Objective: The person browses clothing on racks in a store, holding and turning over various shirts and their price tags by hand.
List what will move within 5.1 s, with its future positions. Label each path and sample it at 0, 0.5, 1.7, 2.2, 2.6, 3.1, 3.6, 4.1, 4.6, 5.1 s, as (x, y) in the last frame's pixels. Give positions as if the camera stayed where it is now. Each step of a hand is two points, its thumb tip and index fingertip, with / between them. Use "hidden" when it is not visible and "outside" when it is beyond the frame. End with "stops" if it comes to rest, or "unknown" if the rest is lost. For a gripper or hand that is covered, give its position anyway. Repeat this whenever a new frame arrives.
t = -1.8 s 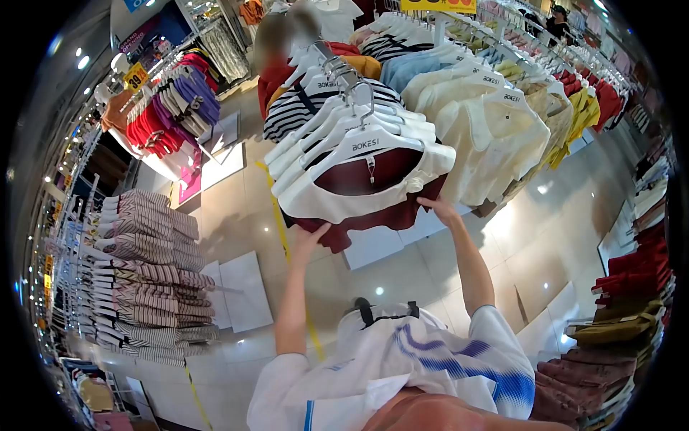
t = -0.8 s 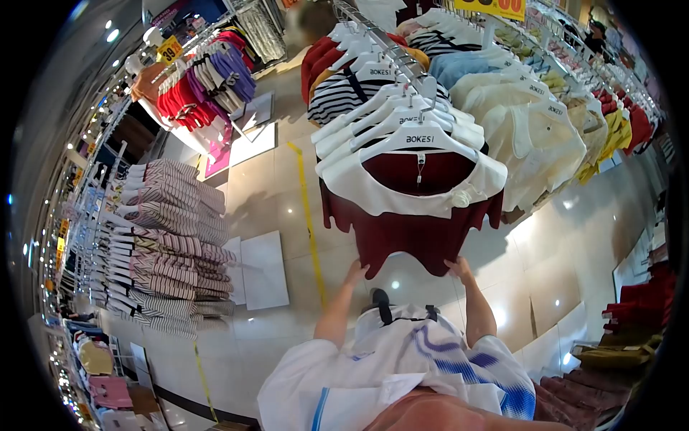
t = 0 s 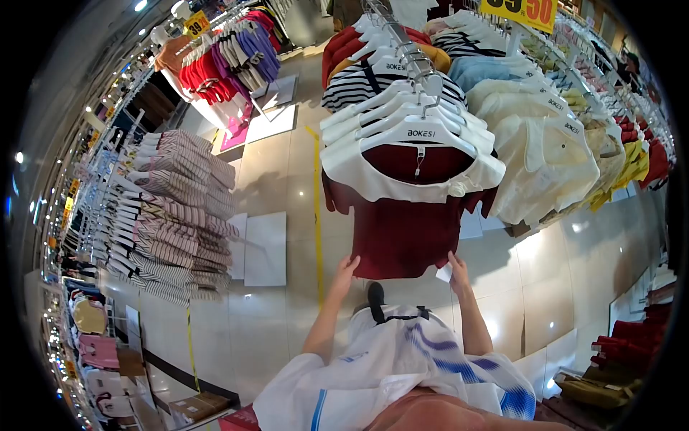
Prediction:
maroon top with white collar: (407, 211) (408, 216) (386, 210) (379, 203) (410, 205) (426, 225) (436, 217) (428, 212) (434, 211) (433, 213)
left hand: (360, 257)/(362, 259) (377, 237)/(382, 243) (380, 248)/(377, 246) (377, 240)/(369, 237) (407, 254)/(403, 255) (384, 259)/(385, 258) (449, 271)/(438, 244) (452, 250)/(445, 243) (466, 246)/(458, 239) (440, 242)/(434, 237)
right hand: (452, 251)/(445, 252) (445, 263)/(451, 252) (387, 255)/(395, 253) (399, 225)/(406, 233) (422, 249)/(422, 242) (465, 235)/(465, 234) (449, 258)/(445, 264) (470, 242)/(471, 239) (467, 244)/(468, 233) (476, 236)/(473, 235)

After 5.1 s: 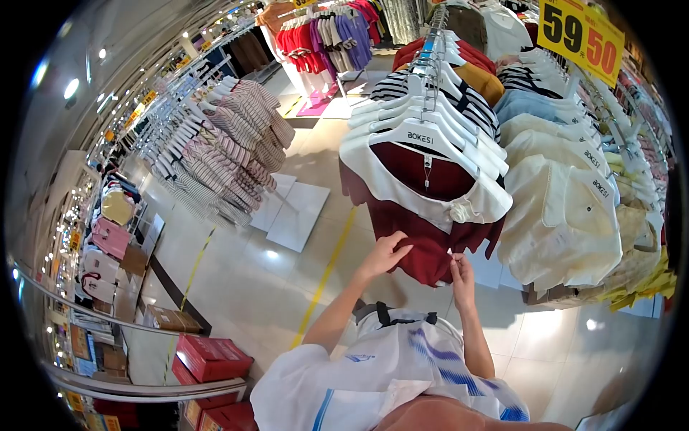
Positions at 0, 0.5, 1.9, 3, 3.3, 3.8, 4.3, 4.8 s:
left hand: (411, 246)/(409, 241) (434, 281)/(433, 259) (426, 275)/(429, 263) (380, 204)/(382, 202) (376, 205)/(377, 203) (384, 239)/(379, 234) (387, 257)/(383, 251) (390, 279)/(390, 272)
right hand: (453, 260)/(451, 258) (443, 257)/(441, 255) (437, 262)/(432, 271) (462, 260)/(462, 261) (469, 253)/(459, 256) (459, 276)/(464, 267) (453, 289)/(459, 283) (444, 342)/(448, 342)

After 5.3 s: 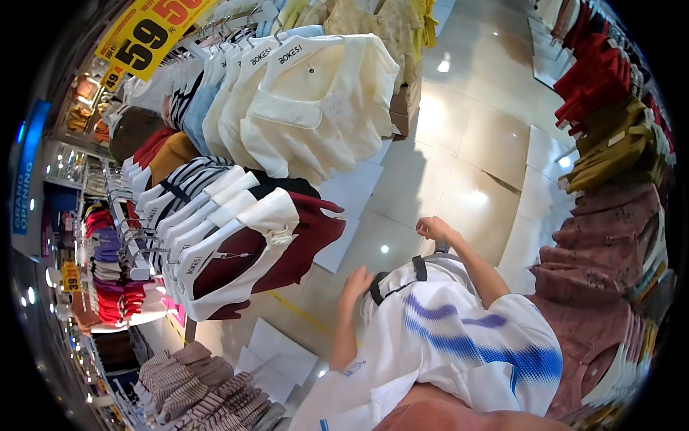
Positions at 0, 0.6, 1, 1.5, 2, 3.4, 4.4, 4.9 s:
cream collared top: (325, 108) (325, 108) (325, 108) (325, 108) (336, 102) (342, 105) (361, 105) (352, 98)
left hand: (375, 272)/(365, 274) (422, 198)/(413, 202) (410, 167)/(403, 173) (391, 161)/(387, 167) (407, 97)/(389, 96) (410, 126)/(402, 120) (440, 90)/(430, 82) (429, 77)/(424, 68)
right hand: (420, 231)/(420, 229) (453, 180)/(452, 181) (423, 130)/(420, 116) (391, 73)/(388, 70) (410, 77)/(404, 83) (430, 81)/(422, 85) (400, 123)/(388, 116) (420, 133)/(407, 133)

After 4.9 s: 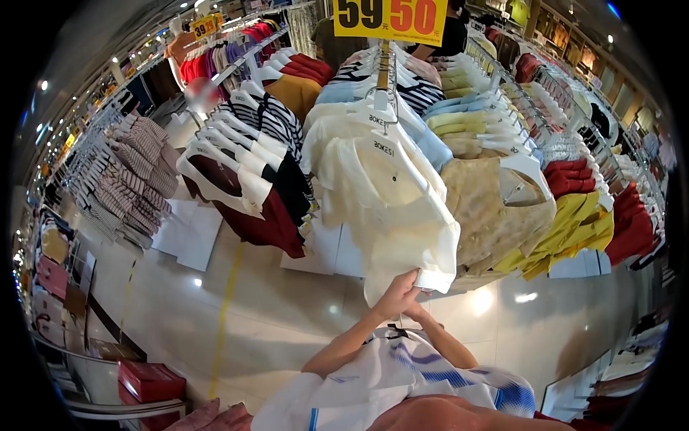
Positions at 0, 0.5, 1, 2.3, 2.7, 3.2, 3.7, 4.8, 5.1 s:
left hand: (423, 284)/(433, 276) (389, 284)/(391, 286) (349, 285)/(352, 288) (366, 291)/(368, 281) (368, 293)/(371, 290) (378, 290)/(381, 296) (375, 286)/(371, 278) (362, 281)/(365, 271) (344, 264)/(343, 261)
right hand: (395, 297)/(395, 286) (389, 279)/(384, 280) (384, 278)/(377, 271) (387, 289)/(388, 293) (398, 275)/(408, 268) (380, 278)/(384, 277) (380, 271)/(381, 279) (417, 261)/(415, 272) (426, 251)/(424, 259)

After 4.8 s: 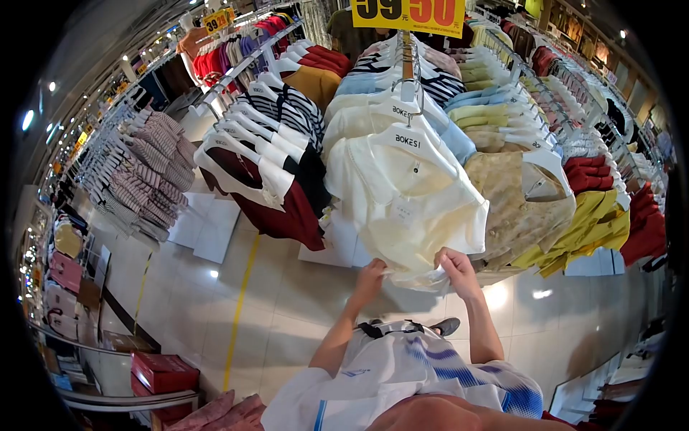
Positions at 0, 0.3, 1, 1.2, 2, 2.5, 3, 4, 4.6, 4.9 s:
cream collared top: (409, 210) (409, 207) (401, 207) (408, 211) (398, 206) (389, 206) (391, 205) (393, 207) (393, 209) (429, 192)
left hand: (384, 274)/(387, 265) (367, 257)/(365, 254) (377, 267)/(372, 260) (369, 262)/(366, 258) (387, 274)/(380, 263) (384, 266)/(383, 265) (387, 282)/(383, 268) (373, 265)/(373, 261) (366, 265)/(363, 254) (368, 265)/(362, 253)
right hand: (441, 255)/(440, 266) (450, 245)/(447, 253) (417, 246)/(408, 248) (415, 247)/(410, 246) (394, 252)/(395, 256) (395, 280)/(386, 256) (396, 273)/(393, 272) (414, 260)/(411, 251) (467, 233)/(464, 230) (488, 216)/(493, 200)

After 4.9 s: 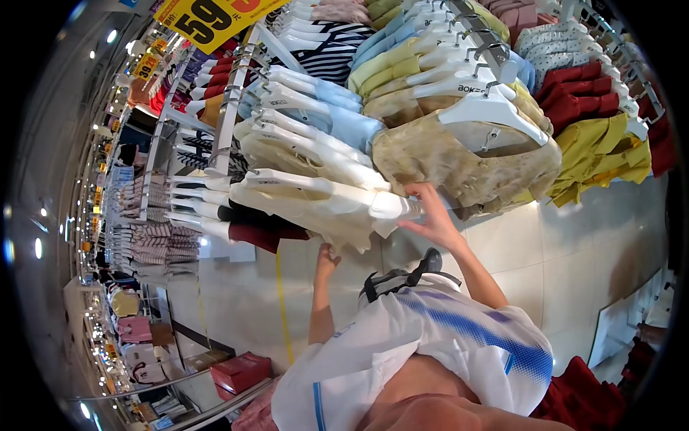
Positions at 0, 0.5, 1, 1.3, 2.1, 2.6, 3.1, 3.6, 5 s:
cream collared top: (328, 209) (326, 210) (327, 200) (324, 203) (314, 205) (322, 201) (319, 204) (340, 212) (340, 212)
beige patterned buttoned blouse: (468, 167) (468, 167) (468, 167) (468, 167) (468, 167) (468, 167) (468, 167) (461, 157) (508, 190)
left hand: (340, 255)/(332, 244) (347, 247)/(344, 241) (319, 216)/(312, 209) (317, 235)/(316, 231) (308, 239)/(308, 232) (306, 229)/(308, 224) (350, 261)/(351, 262) (429, 265)/(426, 268) (493, 233)/(493, 225)
right hand: (405, 216)/(410, 192) (399, 224)/(401, 222) (402, 220)/(411, 229) (401, 232)/(407, 242) (374, 247)/(378, 241) (374, 247)/(378, 245) (375, 268)/(378, 258) (506, 203)/(519, 191) (533, 209)/(528, 212)

